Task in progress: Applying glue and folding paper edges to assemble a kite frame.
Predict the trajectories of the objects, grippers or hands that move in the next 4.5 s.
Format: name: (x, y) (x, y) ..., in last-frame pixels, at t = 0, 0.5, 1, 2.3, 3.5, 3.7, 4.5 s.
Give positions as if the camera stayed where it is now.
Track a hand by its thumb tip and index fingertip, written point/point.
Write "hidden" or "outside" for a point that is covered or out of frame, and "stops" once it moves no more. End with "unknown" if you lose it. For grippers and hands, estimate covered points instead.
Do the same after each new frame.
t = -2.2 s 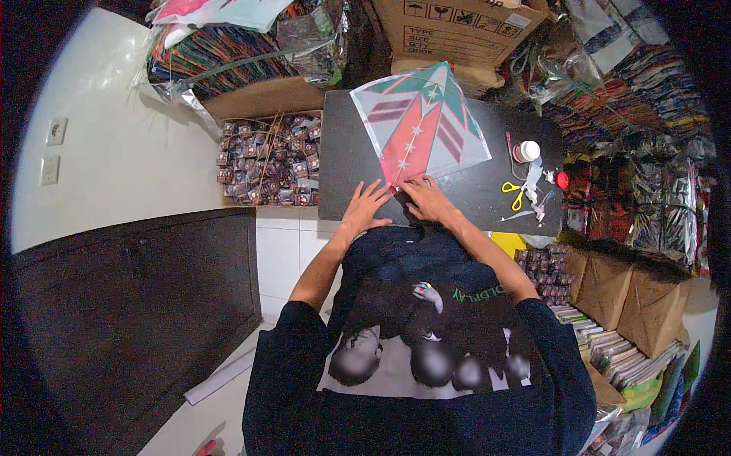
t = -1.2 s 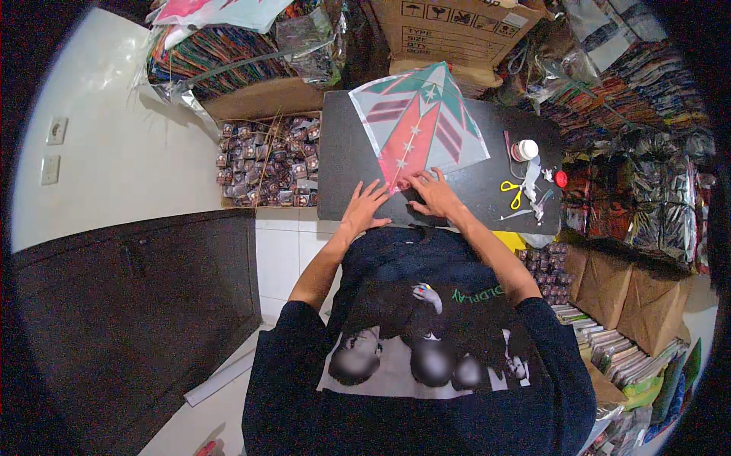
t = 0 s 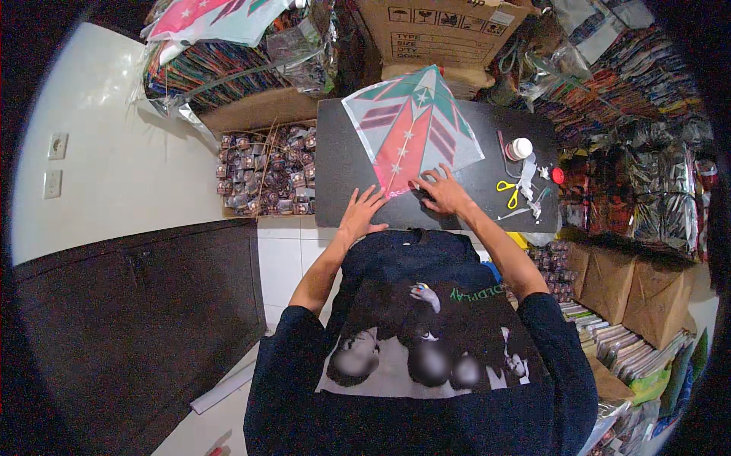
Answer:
right hand: (426, 203)/(412, 178) (427, 202)/(415, 175) (426, 202)/(414, 176) (514, 156)/(527, 139) (426, 210)/(419, 179) stops

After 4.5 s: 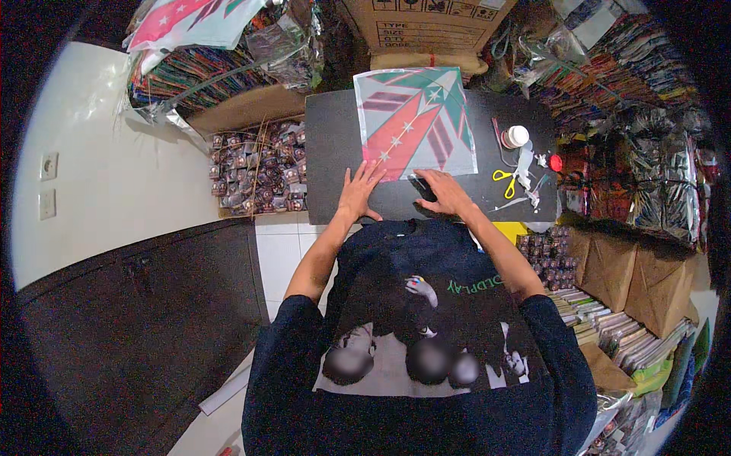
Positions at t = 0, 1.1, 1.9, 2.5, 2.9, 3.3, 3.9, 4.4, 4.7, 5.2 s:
right hand: (419, 203)/(415, 171) (432, 202)/(423, 172) (424, 204)/(413, 173) (427, 197)/(424, 163) (435, 202)/(428, 169) (445, 202)/(437, 171) (451, 198)/(445, 163) (485, 162)/(494, 137) (508, 145)/(522, 122) (504, 142)/(517, 120)

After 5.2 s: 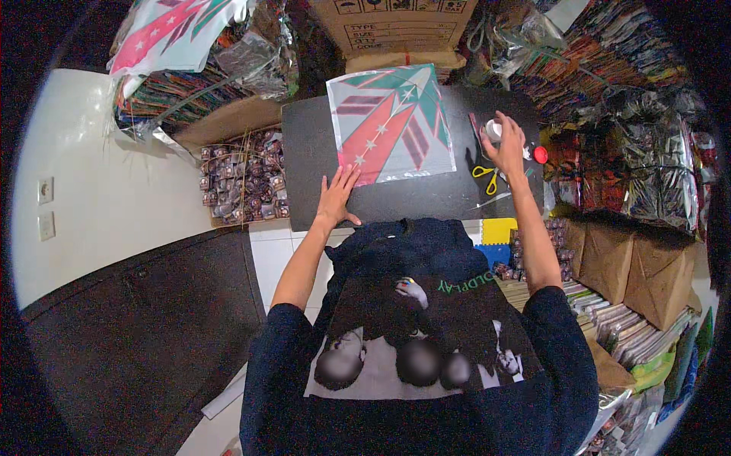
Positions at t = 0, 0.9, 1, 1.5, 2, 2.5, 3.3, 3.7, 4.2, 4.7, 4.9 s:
right hand: (483, 137)/(495, 114) (441, 189)/(442, 160) (441, 189)/(441, 161) (441, 194)/(443, 165) (447, 193)/(452, 164) (448, 191)/(453, 161) (433, 195)/(433, 165) (422, 199)/(419, 168) (408, 205)/(403, 171) stops

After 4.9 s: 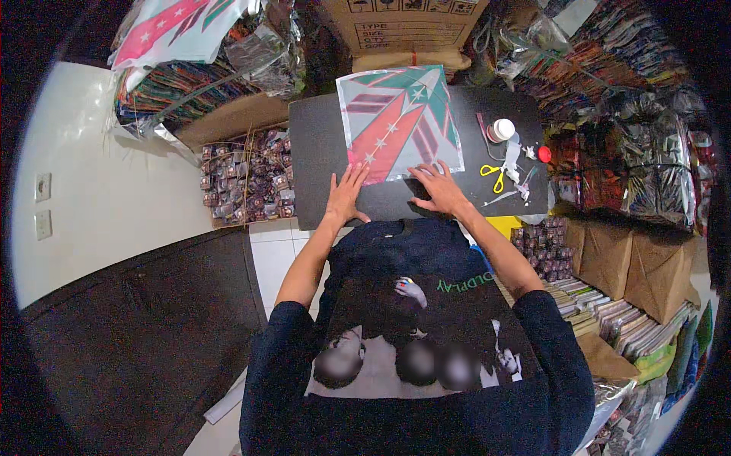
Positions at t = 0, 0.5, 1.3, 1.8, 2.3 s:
right hand: (415, 203)/(410, 168) (448, 178)/(460, 153) (466, 169)/(475, 150) (490, 135)/(508, 117) (458, 175)/(467, 149)

